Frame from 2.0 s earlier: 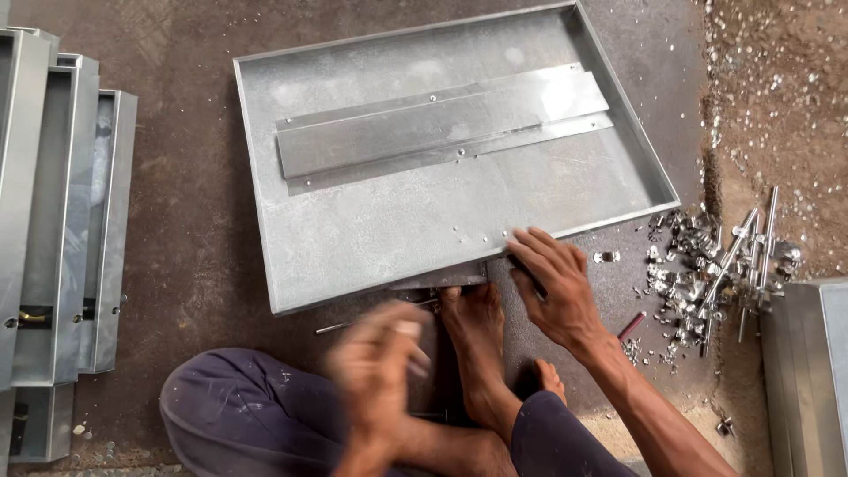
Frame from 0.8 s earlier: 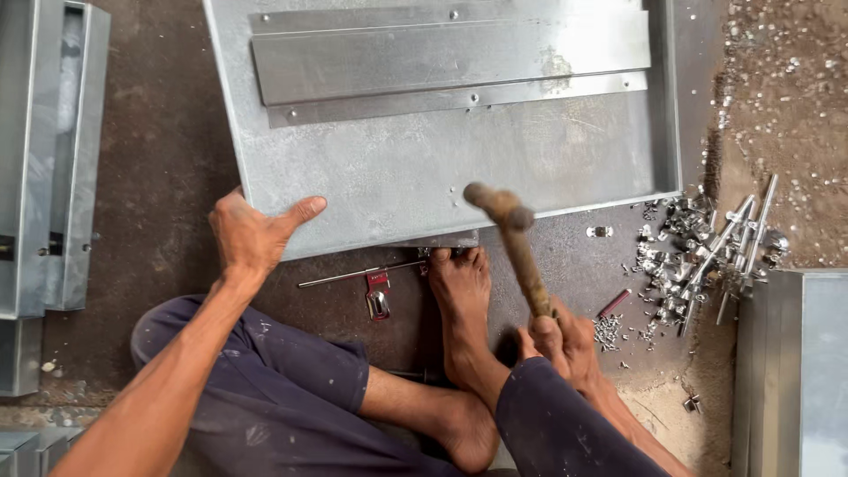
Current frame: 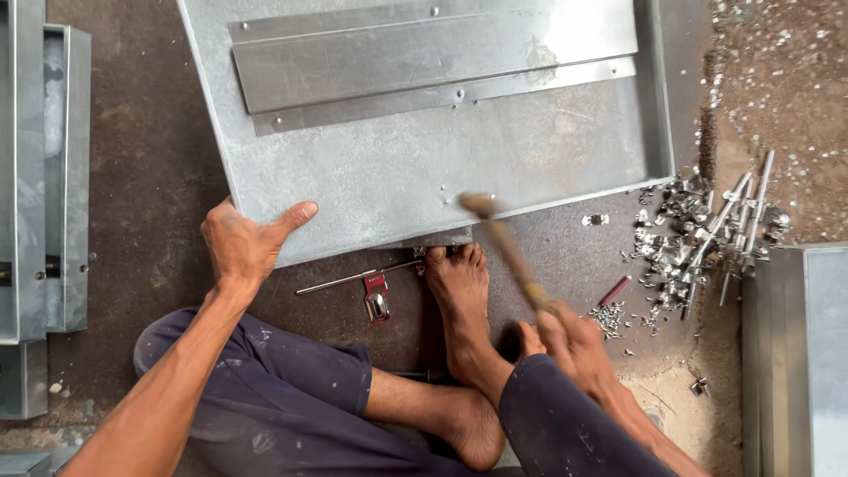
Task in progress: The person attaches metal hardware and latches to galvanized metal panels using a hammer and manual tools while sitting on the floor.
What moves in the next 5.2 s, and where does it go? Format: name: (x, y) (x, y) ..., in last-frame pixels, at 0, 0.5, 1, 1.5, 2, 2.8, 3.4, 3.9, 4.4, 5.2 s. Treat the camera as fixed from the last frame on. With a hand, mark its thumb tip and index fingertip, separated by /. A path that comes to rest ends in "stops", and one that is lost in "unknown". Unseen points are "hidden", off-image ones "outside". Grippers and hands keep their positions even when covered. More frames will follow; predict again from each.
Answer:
galvanized metal door panel: (437, 90) (438, 89) (440, 86) (440, 83) (442, 84) outside outside outside (422, 26) (448, 170)
wooden-handled hammer: (510, 252) (503, 243) (504, 238) (650, 306) (640, 260) (556, 270) (553, 259) (562, 267) (562, 267) hidden
sliding bolt latch with hasp: (368, 274) (368, 274) (368, 274) (368, 274) (368, 274) (368, 274) (368, 274) (368, 274) (391, 257) (461, 205)
left hand: (312, 212)/(275, 210) (313, 209)/(275, 209) (316, 208)/(273, 208) (312, 208)/(268, 221) (321, 208)/(284, 212) outside outside (476, 14)/outside outside (325, 209)/(304, 180)
right hand: (543, 313)/(546, 335) (542, 299)/(553, 324) (542, 296)/(537, 307) (552, 310)/(542, 325) (621, 332)/(593, 339) (557, 300)/(568, 278) (548, 283)/(553, 267) (465, 276)/(463, 243) (435, 266)/(430, 245) (541, 224)/(508, 204)

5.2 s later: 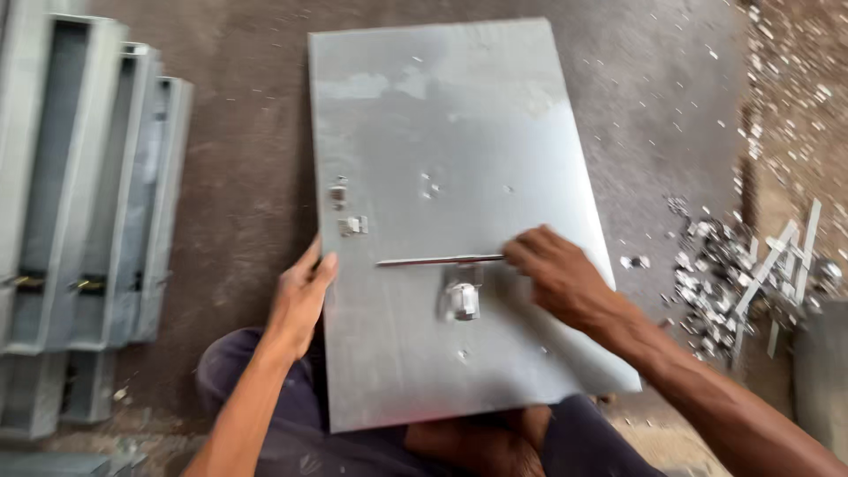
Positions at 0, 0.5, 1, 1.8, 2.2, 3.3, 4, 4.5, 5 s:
galvanized metal door panel: (450, 219) (425, 215) (425, 215) (425, 215) (425, 215) (425, 215) (425, 215) (435, 217) (561, 104)
sliding bolt latch with hasp: (457, 261) (451, 256) (455, 246) (399, 201) (387, 193) (363, 191) (363, 194) (391, 195) (580, 48)
left hand: (335, 258)/(316, 230) (481, 271)/(481, 247) (487, 254)/(491, 239) (438, 202)/(440, 203) (414, 207)/(412, 192) (404, 201)/(407, 192) (401, 203)/(407, 192) (342, 256)/(347, 244) (533, 259)/(522, 25)
right hand: (540, 269)/(507, 251) (664, 307)/(663, 298) (658, 313)/(660, 310) (642, 270)/(645, 270) (454, 182)/(452, 186) (416, 200)/(412, 198) (414, 201)/(444, 175) (429, 207)/(423, 189) (627, 84)/(627, 37)

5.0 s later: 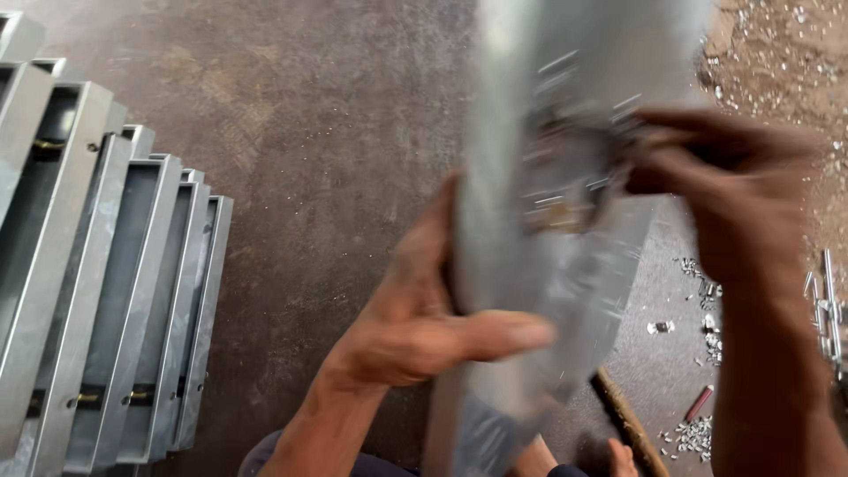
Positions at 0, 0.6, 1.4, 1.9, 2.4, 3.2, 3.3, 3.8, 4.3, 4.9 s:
galvanized metal door panel: (563, 199) (510, 259) (483, 231) (490, 175) (472, 225) (455, 235) (451, 234) (454, 239) (455, 238) (468, 234)
wooden-handled hammer: (625, 417) (625, 417) (625, 417) (625, 417) (616, 324) (626, 400) (614, 340) (558, 264) (680, 266) (595, 259)
sliding bolt latch with hasp: (570, 166) (578, 366) (556, 333) (524, 262) (517, 364) (512, 377) (514, 376) (518, 377) (516, 379) (522, 370)
rectangular steel anvil block: hidden hidden (520, 327) (508, 298) hidden hidden hidden hidden hidden hidden
left hand: (538, 336)/(520, 160) (512, 350)/(541, 329) (479, 270)/(481, 265) (474, 199)/(477, 199) (461, 277)/(465, 272) (464, 291)/(468, 283) (466, 290)/(469, 283) (466, 290)/(470, 283) (467, 289)/(470, 282) (473, 288)/(477, 281)
right hand: (627, 165)/(624, 126) (479, 358)/(486, 327) (552, 304)/(568, 283) (491, 316)/(529, 291) (600, 363)/(632, 333) outside (674, 446)/(667, 440) (577, 351)/(588, 376) (640, 366)/(630, 378) (621, 359)/(625, 379)

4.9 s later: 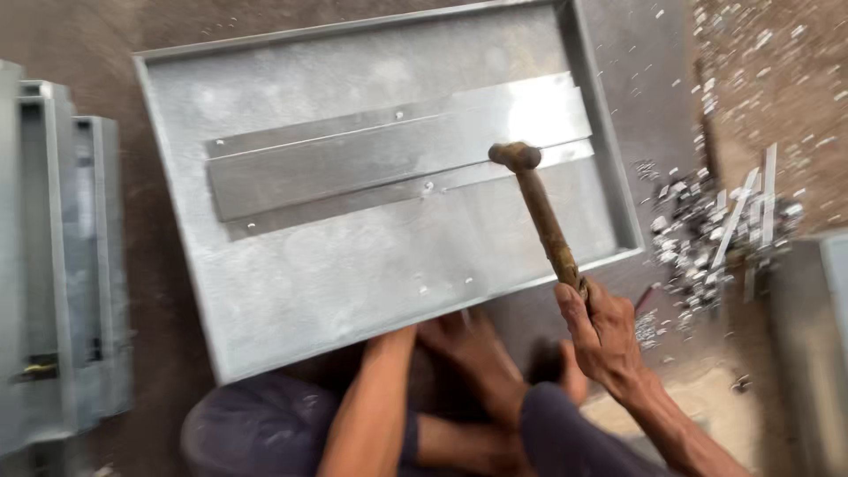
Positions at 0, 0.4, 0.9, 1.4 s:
galvanized metal door panel: (398, 179) (422, 177) (424, 174) (429, 170)
wooden-handled hammer: (543, 221) (568, 192) (556, 194) (546, 213)
sliding bolt latch with hasp: (466, 318) (494, 320) (494, 311) (482, 316)
left hand: (409, 240)/(413, 229) (429, 232)/(431, 220) (430, 234)/(432, 223) (484, 356)/(467, 305)
right hand: (562, 297)/(565, 313) (565, 282)/(591, 268) (560, 271)/(580, 258) (570, 261)/(587, 262)

